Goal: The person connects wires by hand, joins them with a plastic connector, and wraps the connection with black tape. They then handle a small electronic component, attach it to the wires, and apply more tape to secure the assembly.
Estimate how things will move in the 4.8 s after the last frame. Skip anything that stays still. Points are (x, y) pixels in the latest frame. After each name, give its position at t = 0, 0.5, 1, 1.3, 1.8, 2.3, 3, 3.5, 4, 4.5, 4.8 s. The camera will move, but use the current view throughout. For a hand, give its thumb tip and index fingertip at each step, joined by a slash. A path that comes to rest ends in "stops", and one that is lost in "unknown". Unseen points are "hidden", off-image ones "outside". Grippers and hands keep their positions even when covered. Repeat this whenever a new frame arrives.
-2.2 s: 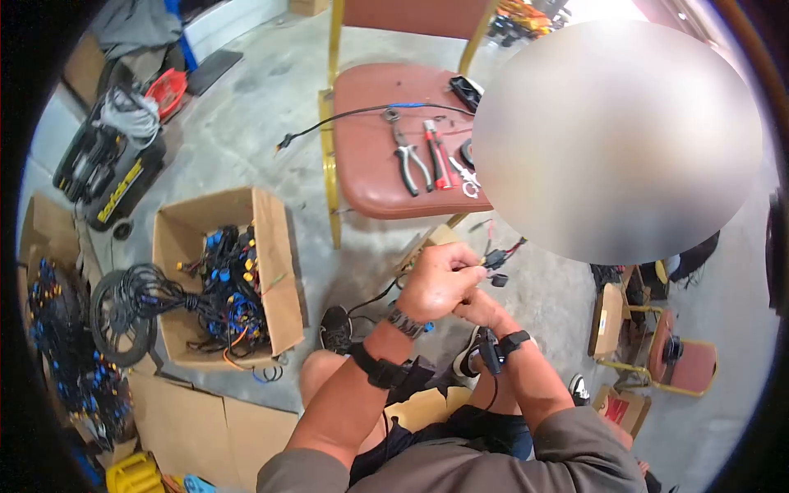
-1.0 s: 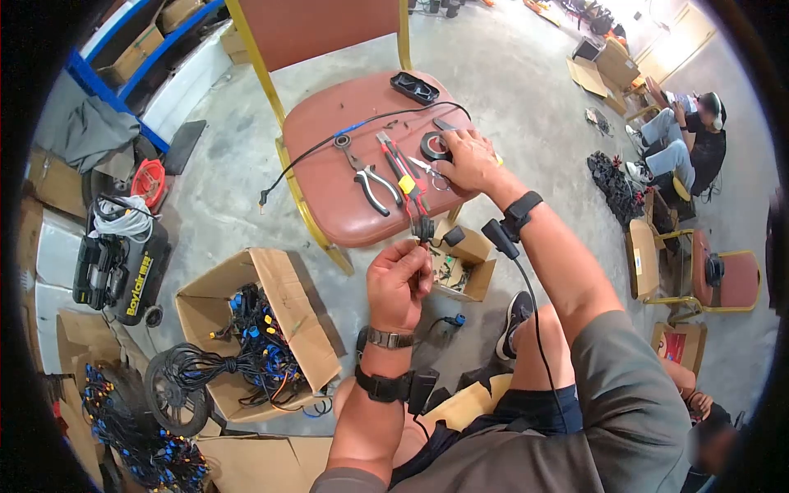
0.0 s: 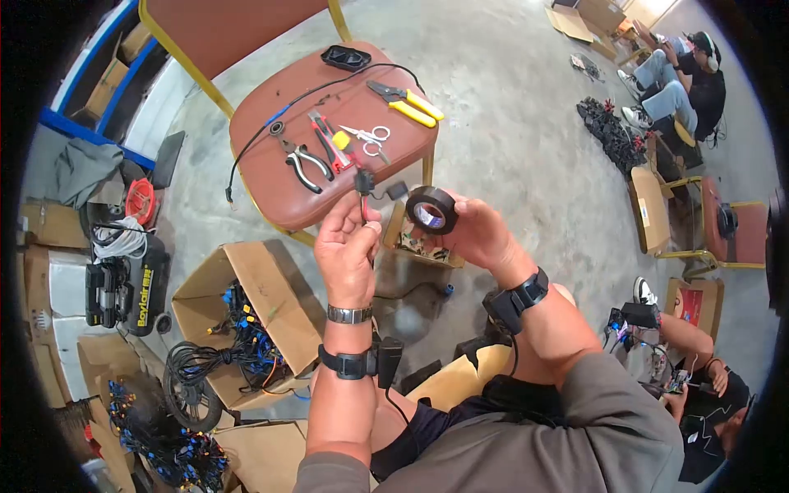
wire harness with fuse holder and yellow connector: (365, 212) (404, 220) (418, 226) (418, 227) (422, 229) (432, 231) (418, 210) (446, 216) (460, 213) (458, 203) (455, 200)
roll of black electrical tape: (432, 210) (445, 241) (455, 235) (455, 238) (456, 241) (455, 244) (452, 249) (440, 260) (458, 241) (453, 238) (452, 228)
left hand: (371, 221)/(362, 194) (412, 226)/(403, 207) (429, 238)/(417, 212) (429, 242)/(416, 211) (429, 244)/(419, 208) (439, 248)/(428, 206) (419, 224)/(410, 188) (441, 226)/(429, 189) (433, 215)/(438, 215) (437, 240)/(441, 213) (444, 237)/(442, 214)
right hand: (462, 202)/(417, 197) (458, 245)/(436, 227) (459, 248)/(449, 220) (460, 252)/(449, 221) (461, 256)/(448, 224) (460, 252)/(443, 233) (448, 256)/(439, 239) (440, 268)/(422, 247) (463, 227)/(447, 227) (464, 220)/(449, 218) (465, 211)/(452, 211)

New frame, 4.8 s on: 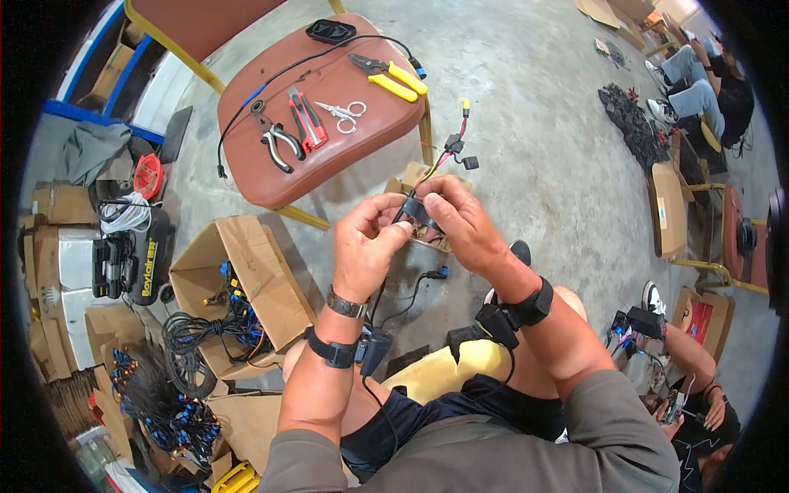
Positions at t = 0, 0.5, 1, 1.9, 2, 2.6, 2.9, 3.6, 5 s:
wire harness with fuse holder and yellow connector: (420, 184) (421, 186) (423, 188) (422, 190) (422, 191) (420, 198) (416, 215) (441, 253) (448, 241)
roll of black electrical tape: (420, 214) (418, 214) (417, 215) (414, 216) (414, 217) (403, 213) (407, 237) (447, 266) (440, 213)
left hand: (404, 226)/(405, 199) (403, 213)/(400, 205) (398, 209)/(398, 210) (394, 208)/(395, 213) (393, 209)/(396, 214) (393, 211)/(392, 224) (391, 221)/(387, 231) (433, 256)/(431, 261) (436, 252)/(431, 249)
right hand: (428, 198)/(419, 196) (424, 200)/(422, 199) (424, 204)/(422, 202) (422, 208)/(421, 205) (420, 210)/(420, 205) (411, 216)/(415, 203) (424, 249)/(441, 245) (436, 238)/(444, 243) (448, 209)/(441, 184)

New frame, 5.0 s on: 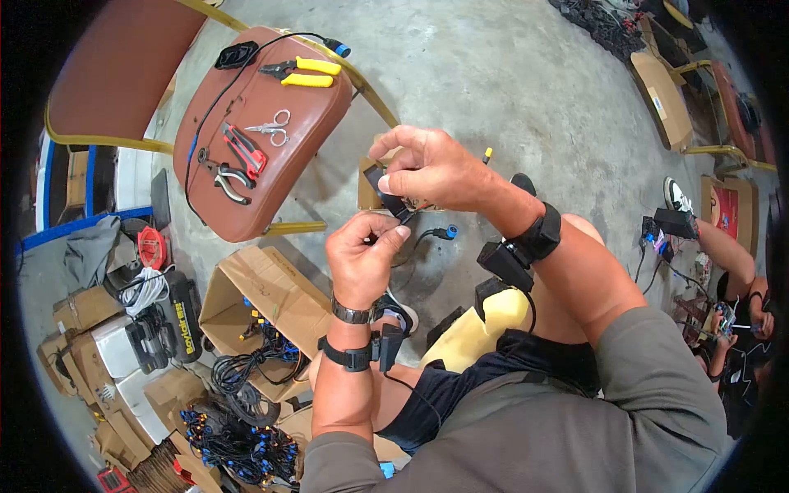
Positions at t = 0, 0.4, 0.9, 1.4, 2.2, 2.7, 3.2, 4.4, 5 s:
wire harness with fuse holder and yellow connector: (411, 214) (395, 219) (372, 219) (358, 178) (371, 179) (373, 182) (366, 196) (413, 215) (403, 210)
roll of black electrical tape: (386, 191) (372, 191) (369, 205) (374, 208) (388, 210) (395, 216) (374, 216) (395, 193) (381, 180)
left hand: (402, 229)/(395, 230) (395, 228)/(381, 223) (372, 215)/(366, 191) (348, 212)/(337, 183) (356, 212)/(340, 183) (361, 211)/(344, 189) (360, 215)/(351, 197) (401, 224)/(398, 219) (394, 221)/(383, 223)
right hand: (390, 185)/(378, 160) (390, 201)/(363, 165) (399, 220)/(356, 173) (402, 231)/(378, 199) (373, 194)/(370, 195) (371, 198)/(370, 201) (386, 192)/(390, 189) (392, 190)/(386, 168) (390, 192)/(369, 150)

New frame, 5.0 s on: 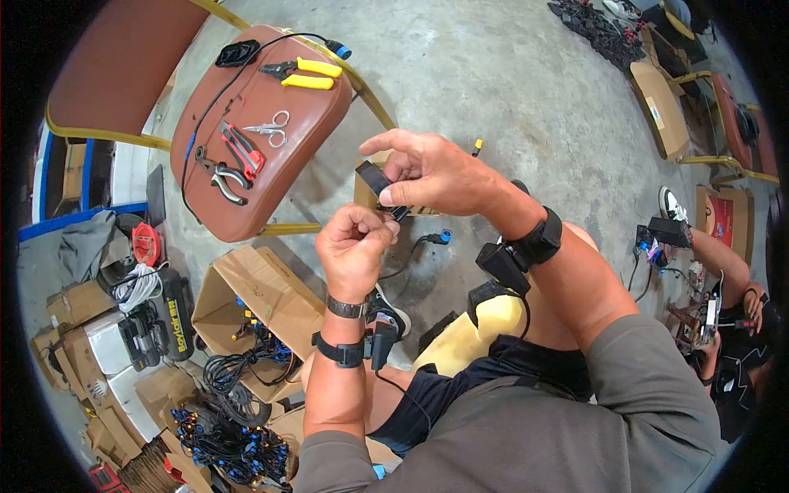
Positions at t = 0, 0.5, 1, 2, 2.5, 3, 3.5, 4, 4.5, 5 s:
wire harness with fuse holder and yellow connector: (399, 216) (366, 218) (358, 185) (366, 195) (363, 196) (394, 224) (398, 230) (404, 217) (409, 212) (394, 214)
roll of black electrical tape: (378, 185) (368, 191) (380, 215) hidden hidden (397, 238) (406, 236) (379, 197) (377, 188) (367, 185)
left hand: (390, 226)/(379, 228) (365, 218)/(358, 201) (346, 215)/(335, 183) (362, 220)/(347, 196) (355, 220)/(341, 198) (386, 234)/(384, 218) (400, 235)/(396, 224) (388, 234)/(381, 231) (394, 234)/(380, 232) (385, 230)/(369, 228)
right hand: (388, 197)/(368, 155) (398, 208)/(358, 159) (388, 208)/(373, 192) (372, 210)/(367, 203) (378, 213)/(388, 208) (394, 204)/(393, 198) (386, 216)/(382, 204) (381, 196)/(375, 178) (380, 187)/(371, 163) (376, 198)/(361, 162)

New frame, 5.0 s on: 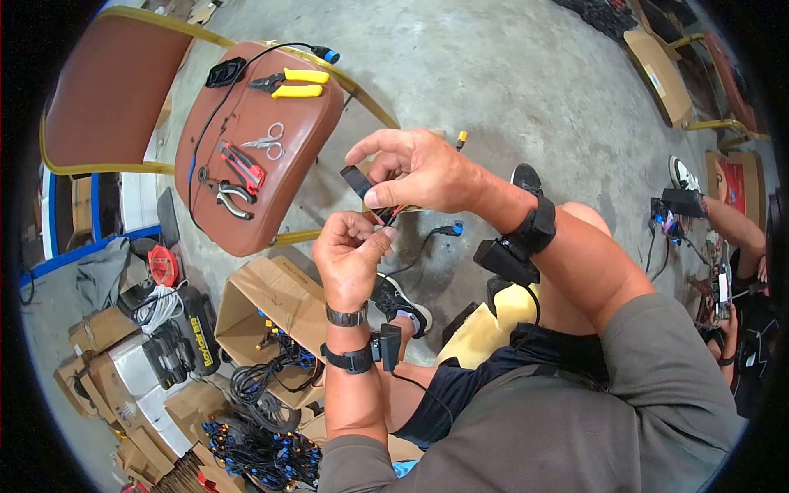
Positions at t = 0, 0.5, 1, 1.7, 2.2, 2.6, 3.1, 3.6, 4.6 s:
wire harness with fuse holder and yellow connector: (396, 213) (383, 209) (361, 193) (369, 194) (366, 193) (363, 187) (371, 171) (406, 204) (403, 195)
roll of black electrical tape: (362, 189) (354, 194) (384, 210) (397, 218) (394, 215) (402, 211) (412, 207) (421, 202) (375, 167)
left hand: (389, 230)/(371, 230) (379, 222)/(360, 227) (360, 219)/(342, 197) (366, 220)/(352, 198) (373, 217)/(355, 193) (365, 207)/(344, 191) (363, 187)/(356, 171) (401, 206)/(397, 196) (395, 211)/(380, 207)
right hand: (373, 201)/(354, 166) (383, 214)/(344, 172) (379, 181)/(364, 190) (378, 205)/(375, 214) (376, 205)/(373, 211) (372, 198)/(374, 197) (400, 189)/(398, 182) (398, 194)/(413, 191) (381, 178)/(364, 151)

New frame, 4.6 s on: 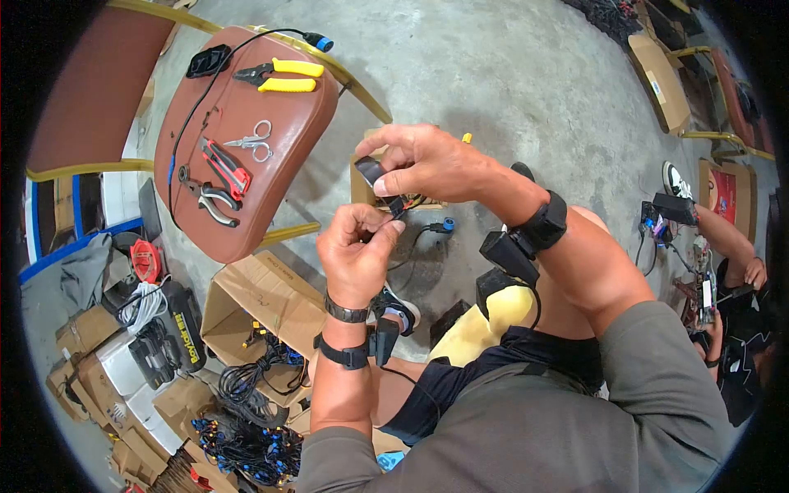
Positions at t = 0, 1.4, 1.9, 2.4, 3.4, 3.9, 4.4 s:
wire harness with fuse holder and yellow connector: (406, 208) (374, 184) (375, 182) (367, 188) (378, 206) (379, 202) (382, 189)
roll of black electrical tape: (376, 176) (414, 216) (407, 222) hidden hidden hidden (381, 221)
left hand: (396, 225)/(381, 221) (374, 210)/(357, 183) (371, 210)/(353, 187) (364, 206)/(345, 191) (379, 213)/(366, 190) (378, 212)/(366, 190) (372, 208)/(355, 186)
right hand: (383, 191)/(363, 157) (382, 198)/(387, 204) (381, 201)/(392, 203) (369, 208)/(369, 207) (393, 199)/(395, 195) (396, 187)/(395, 186) (405, 121)/(396, 115)

